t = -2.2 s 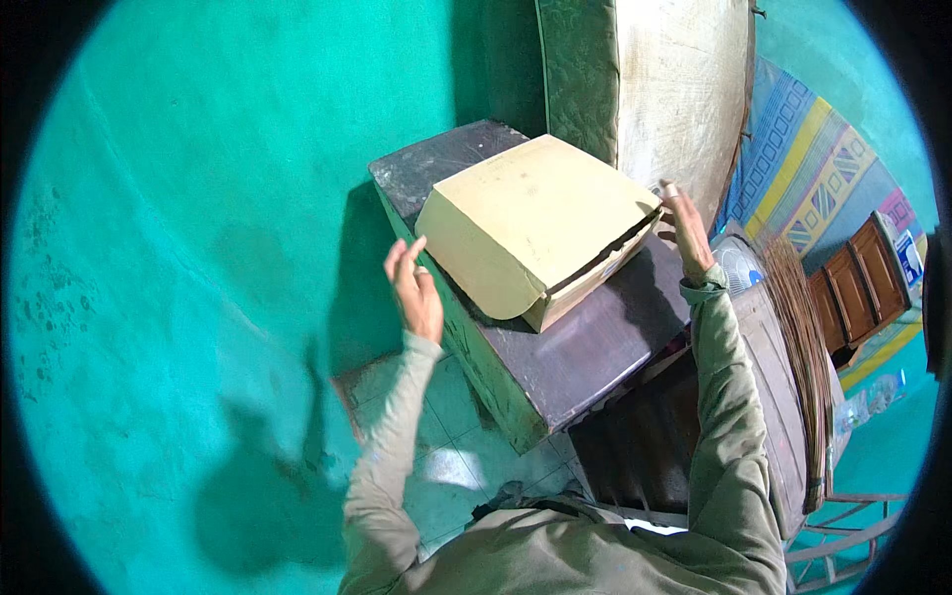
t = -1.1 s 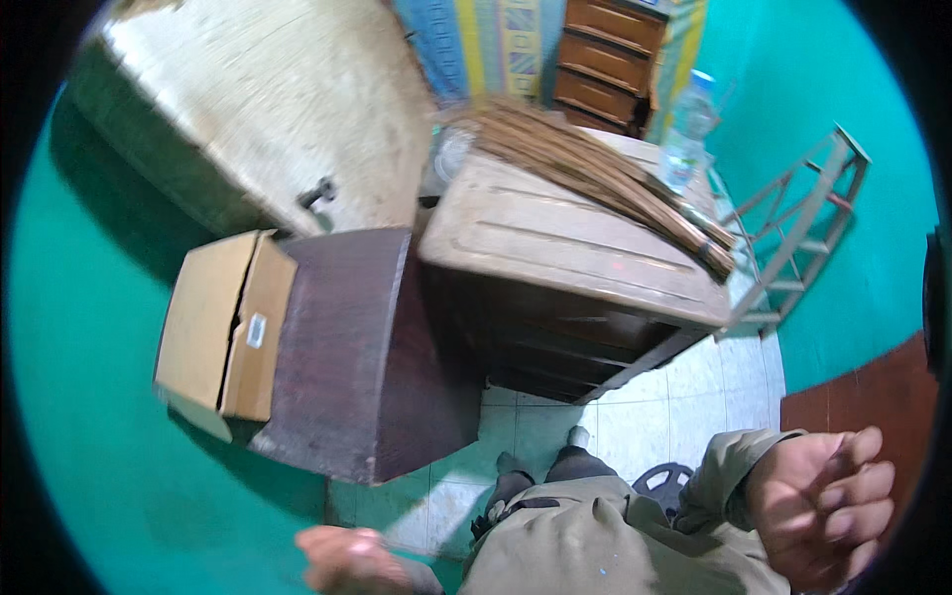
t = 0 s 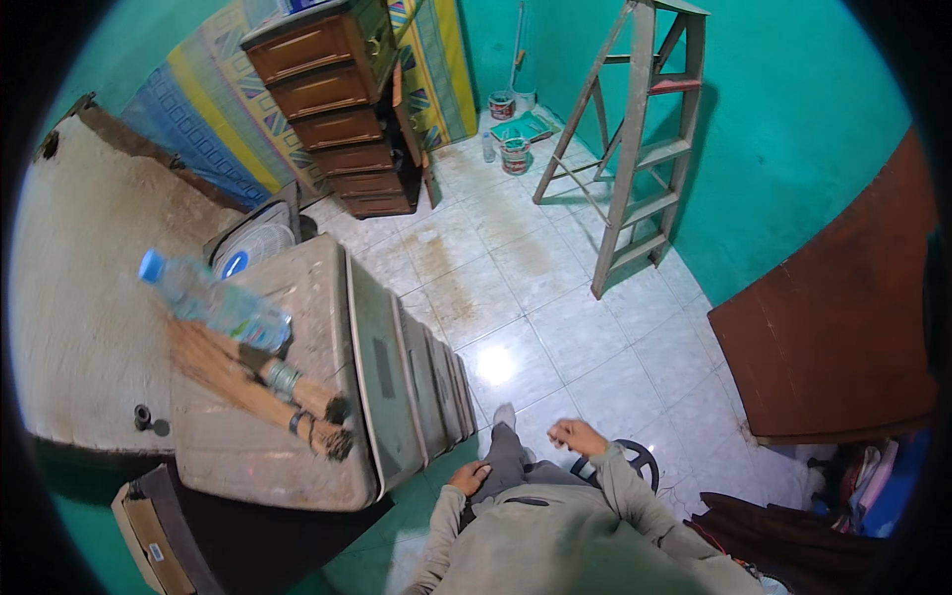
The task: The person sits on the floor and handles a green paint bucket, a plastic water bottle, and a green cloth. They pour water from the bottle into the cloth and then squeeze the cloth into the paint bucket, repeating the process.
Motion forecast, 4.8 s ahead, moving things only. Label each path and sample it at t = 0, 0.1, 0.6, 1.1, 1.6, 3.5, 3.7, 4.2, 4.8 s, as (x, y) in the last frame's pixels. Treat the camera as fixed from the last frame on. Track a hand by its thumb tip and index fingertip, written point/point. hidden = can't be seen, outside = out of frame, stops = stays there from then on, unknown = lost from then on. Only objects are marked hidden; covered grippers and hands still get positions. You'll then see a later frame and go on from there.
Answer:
wooden stepladder: (632, 141) (632, 141) (632, 141) (647, 126) (678, 159) (706, 260) stops
left hand: (489, 469)/(487, 464) (486, 456)/(486, 451) (494, 368)/(493, 373) (515, 313)/(513, 317) (524, 287)/(523, 291) (511, 195)/(506, 200) (517, 183)/(513, 190) (516, 188)/(517, 192) (497, 168)/(496, 162)
right hand: (551, 432)/(552, 439) (563, 378)/(559, 387) (649, 187)/(645, 195) (656, 176)/(656, 190) (674, 200)/(665, 202) (538, 186)/(547, 188) (545, 178)/(551, 178) (544, 174)/(549, 171) (530, 155)/(526, 150)

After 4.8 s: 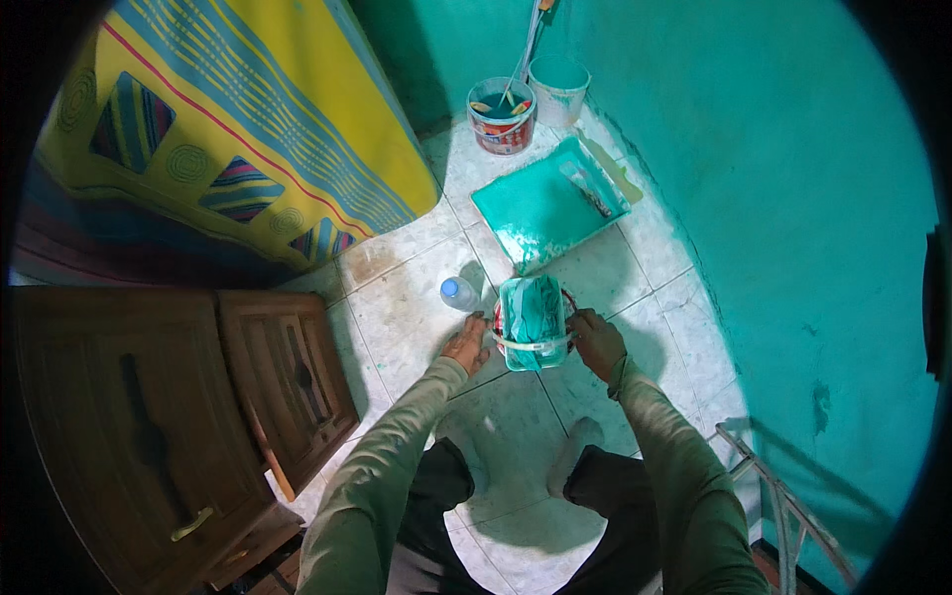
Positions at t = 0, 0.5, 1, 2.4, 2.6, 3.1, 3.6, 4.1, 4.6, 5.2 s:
red and white bucket lid: hidden (551, 366) (551, 366) (551, 366) (551, 366) (545, 355) (547, 349) (575, 246) (566, 241) (534, 215)
small paint-stained rectangular plastic tub: (533, 324) (533, 324) (533, 324) (621, 331) (609, 362) (600, 373) stops
green paint-stained plastic bag: (531, 315) (531, 315) (531, 315) (623, 327) (610, 358) (601, 371) stops
left hand: (490, 348)/(488, 325) (496, 326)/(489, 313) (495, 327)/(497, 312) (505, 354)/(497, 340) (485, 327)/(483, 317) (495, 324)/(487, 303) (496, 303)/(490, 282) (505, 331)/(491, 324) (500, 341)/(491, 330) (502, 344)/(488, 334)
right hand: (580, 340)/(572, 322) (575, 308)/(577, 297) (575, 297)/(579, 288) (645, 317)/(646, 322) (627, 348)/(628, 344) (573, 318)/(580, 310) (592, 302)/(588, 295) (613, 233)/(614, 232) (596, 235)/(602, 234) (564, 228)/(559, 217)

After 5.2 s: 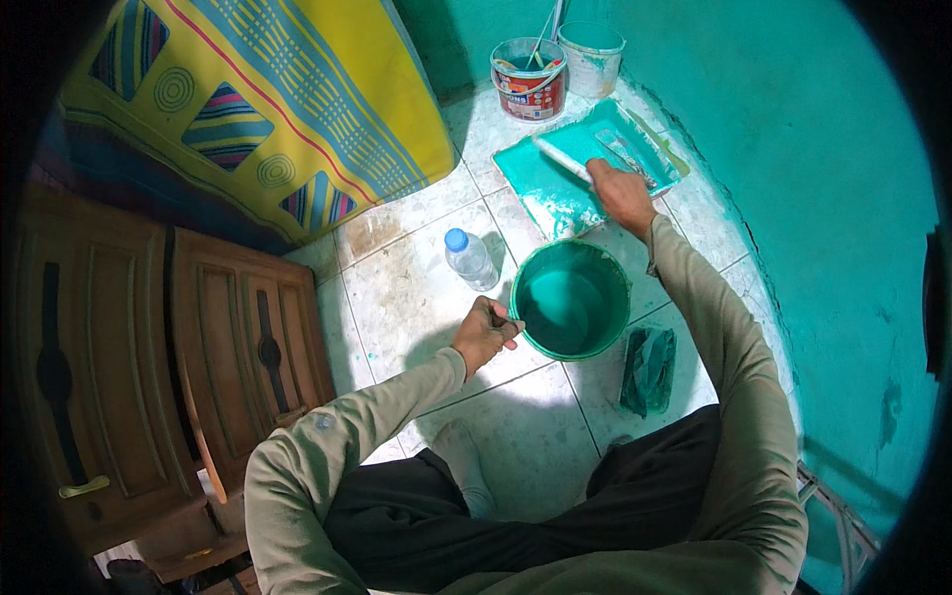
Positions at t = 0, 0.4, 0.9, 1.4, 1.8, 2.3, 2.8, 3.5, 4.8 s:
bucket of green paint: (570, 300) (570, 300) (574, 334) (581, 321) (575, 304) (568, 300) stops
red and white bucket lid: (565, 161) (559, 197) (567, 198) stops
small paint-stained rectangular plastic tub: (647, 372) (647, 372) (647, 372) (647, 372) (647, 372) (647, 372) (647, 372) (623, 370) (611, 371)
left hand: (521, 327)/(504, 315) (522, 324)/(504, 310) (522, 356)/(507, 336) (526, 347)/(515, 326) (516, 303)/(508, 287) (512, 307)/(504, 286) (535, 361)/(538, 352) (597, 413)/(583, 382) (588, 394)/(581, 375)
right hand: (601, 187)/(595, 174) (595, 219)/(590, 212) (621, 324)/(638, 305) (629, 304)/(647, 285) (627, 289)/(636, 292) (669, 350)/(655, 336) (654, 368)/(642, 361) (665, 344)/(659, 329) (676, 344)/(669, 329)

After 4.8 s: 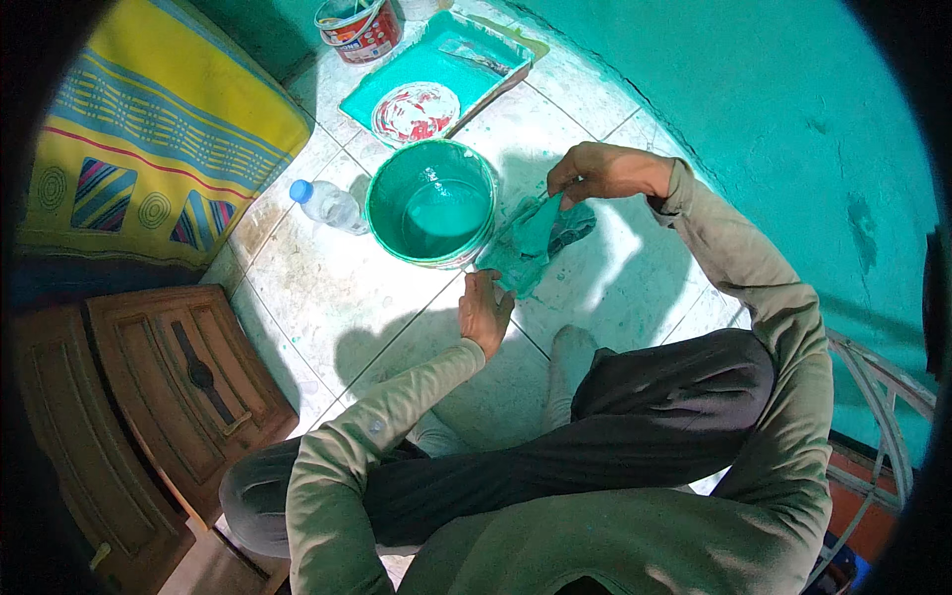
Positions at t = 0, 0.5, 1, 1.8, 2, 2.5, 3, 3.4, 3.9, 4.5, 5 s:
small paint-stained rectangular plastic tub: (516, 263) (518, 257) (545, 248) stops
green paint-stained plastic bag: (544, 232) (562, 191) (599, 49) (571, 67) (546, 67) (567, 81) (584, 66) (583, 63) (583, 59) (590, 51) (587, 68)
left hand: (507, 296)/(492, 279) (506, 282)/(487, 275) (571, 230)/(557, 222) (562, 44)/(536, 50) (558, 42)/(535, 48) (564, 58)/(554, 62) (551, 73)/(540, 72) (554, 63)/(534, 55) (547, 55)/(542, 56) (526, 38)/(520, 34) (531, 45)/(516, 25)
right hand: (568, 209)/(556, 197) (615, 158)/(604, 157) (668, 24)/(657, 28) (622, 32)/(608, 48) (606, 65)/(600, 69) (605, 82)/(608, 75) (615, 50)/(617, 60) (620, 49)/(629, 60) (616, 45)/(597, 33) (637, 47)/(623, 46) (636, 62)/(624, 53)

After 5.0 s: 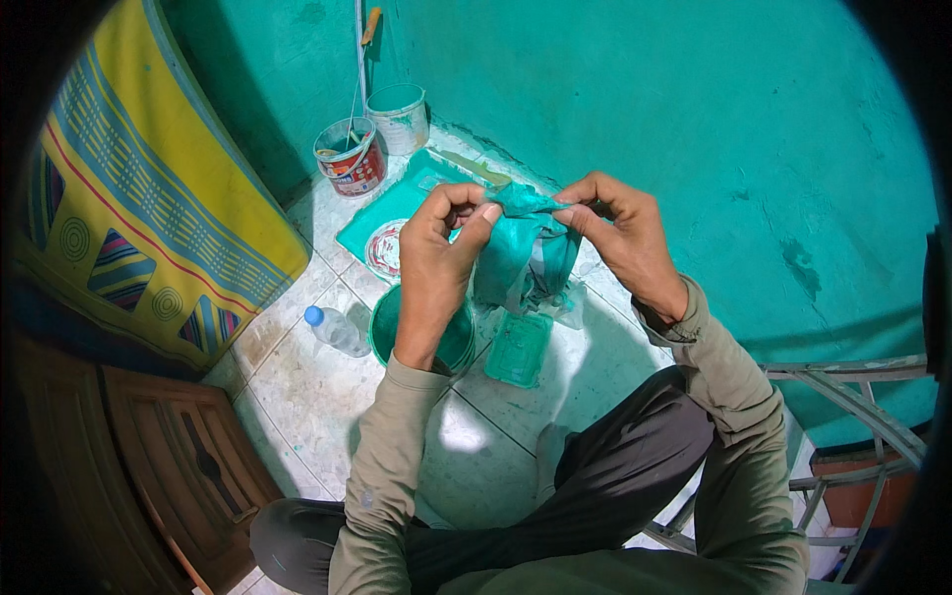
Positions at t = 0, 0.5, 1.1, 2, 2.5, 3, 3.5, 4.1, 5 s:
green paint-stained plastic bag: (528, 250) (543, 255) (530, 268) (530, 273) (523, 289) (520, 292) (517, 294) (526, 300) (530, 293)
left hand: (496, 213)/(485, 197) (517, 231)/(498, 215) (511, 229)/(508, 223) (502, 238)/(496, 222) (499, 237)/(498, 235) (498, 232)/(497, 238) (503, 232)/(502, 234) (498, 214)/(506, 223) (492, 186)/(511, 196)
right hand: (568, 213)/(560, 206) (555, 226)/(564, 213) (544, 239)/(542, 219) (553, 240)/(550, 231) (553, 238)/(548, 248) (554, 241)/(551, 254) (545, 243)/(546, 253) (517, 233)/(533, 251) (513, 234)/(532, 239)

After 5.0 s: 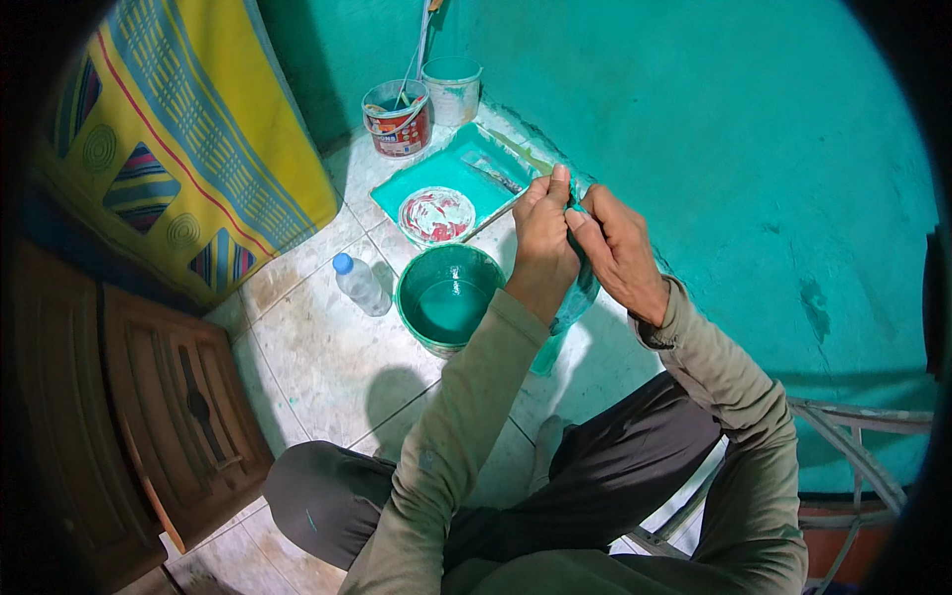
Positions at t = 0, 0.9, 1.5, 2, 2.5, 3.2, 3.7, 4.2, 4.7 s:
green paint-stained plastic bag: (577, 275) (595, 263) (586, 283) (572, 287) (569, 287) (567, 269) (561, 296) (589, 243) (556, 290)
left hand: (557, 165)/(572, 180) (589, 242)/(581, 232) (579, 261)/(576, 258) (556, 275)/(549, 271) (556, 289)/(547, 284) (578, 303)/(569, 302) (563, 309)/(554, 308) (611, 277)/(602, 273) (561, 303)/(554, 305)
right hand: (576, 213)/(591, 223) (603, 231)/(620, 233) (599, 260)/(595, 243) (608, 256)/(607, 251) (601, 252)/(600, 252) (591, 242)/(585, 242) (576, 260)/(572, 257) (615, 210)/(603, 205) (574, 259)/(569, 252)

